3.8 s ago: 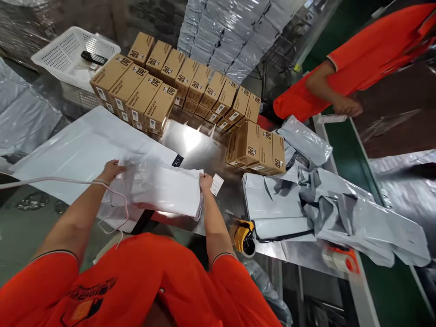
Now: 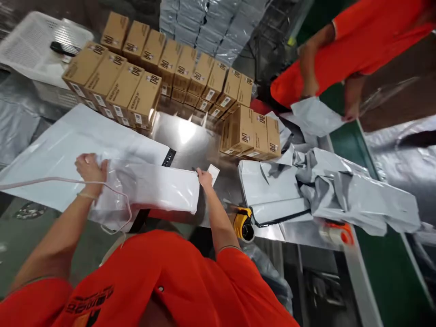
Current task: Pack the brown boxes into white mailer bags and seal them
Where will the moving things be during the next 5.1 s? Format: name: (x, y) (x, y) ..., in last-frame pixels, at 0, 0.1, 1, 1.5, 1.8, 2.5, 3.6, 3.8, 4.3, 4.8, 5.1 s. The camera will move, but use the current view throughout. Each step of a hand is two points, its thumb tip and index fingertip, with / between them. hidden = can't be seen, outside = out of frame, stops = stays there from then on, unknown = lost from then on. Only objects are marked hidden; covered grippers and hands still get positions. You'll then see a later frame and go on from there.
white mailer bag: (151, 189) (156, 189) (241, 199) (233, 202) (235, 208) (223, 219) (228, 209) (225, 210) (226, 213) (210, 213) (245, 254)
yellow tape dispenser: (243, 225) (243, 225) (243, 225) (243, 225) (243, 225) (243, 225) (243, 225) (243, 225) (241, 220) (222, 193) (221, 195)
left hand: (111, 164)/(102, 165) (126, 184)/(118, 189) (194, 182)/(184, 166) (199, 174)/(190, 166) (194, 184)/(182, 146) (203, 185)/(195, 184) (204, 178)/(207, 167) (200, 177)/(200, 169) (208, 182)/(207, 178) (207, 176)/(210, 172) (219, 165)/(211, 180)
right hand: (200, 167)/(197, 172) (194, 158)/(193, 160) (231, 184)/(226, 183) (215, 170)/(205, 175) (218, 164)/(206, 176) (192, 181)/(194, 174) (199, 178)/(202, 170) (229, 194)/(235, 187) (247, 225)/(246, 228) (230, 213)/(227, 206) (230, 218)/(229, 212)

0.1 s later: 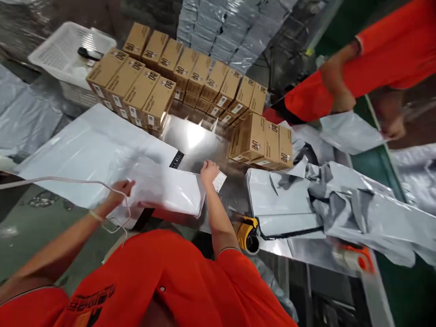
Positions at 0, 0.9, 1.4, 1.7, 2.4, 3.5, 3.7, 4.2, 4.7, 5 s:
white mailer bag: (162, 189) (250, 203) (240, 206) (242, 212) (229, 224) (234, 215) (230, 215) (232, 218) (216, 216) (251, 256)
yellow tape dispenser: (248, 236) (248, 236) (248, 236) (248, 236) (248, 236) (248, 236) (248, 236) (246, 229) (228, 199) (227, 201)
left hand: (134, 182)/(126, 186) (200, 185)/(192, 168) (206, 178)/(197, 169) (201, 187)/(191, 149) (210, 189)/(201, 187) (210, 182)/(214, 171) (206, 181)/(206, 174) (214, 186)/(214, 183) (214, 180)/(216, 177) (227, 170)/(218, 184)
right hand: (201, 162)/(200, 164) (238, 190)/(233, 189) (222, 175)/(212, 180) (226, 169)/(213, 180) (198, 185)/(200, 178) (206, 182)/(209, 174) (235, 201)/(241, 195) (252, 234)/(250, 238) (236, 220)/(233, 212) (236, 225)/(234, 218)

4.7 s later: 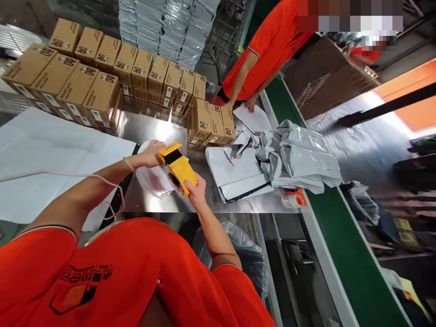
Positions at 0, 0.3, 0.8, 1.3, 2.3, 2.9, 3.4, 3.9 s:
white mailer bag: (154, 174) (147, 170) (147, 170) (147, 170) (182, 179) (168, 184) (178, 185) (173, 182)
yellow tape dispenser: (180, 170) (179, 173) (183, 179) (180, 168) (182, 204) (194, 215) (204, 223) (203, 218)
left hand: (168, 159)/(171, 156) (167, 141)/(166, 158) (146, 126)/(143, 129) unknown
right hand: (181, 180)/(183, 178) (182, 184)/(185, 183) (185, 189)/(188, 188) (183, 178)/(187, 181) (186, 209)/(184, 208) unknown

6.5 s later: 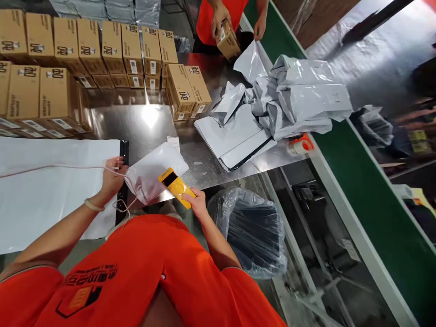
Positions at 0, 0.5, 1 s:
yellow tape dispenser: (177, 188) (176, 198) (181, 196)
left hand: (133, 168)/(127, 164) (151, 156)/(146, 158) (154, 151)/(149, 152)
right hand: (179, 194)/(187, 199) (179, 205)/(189, 210) (181, 199)/(188, 205)

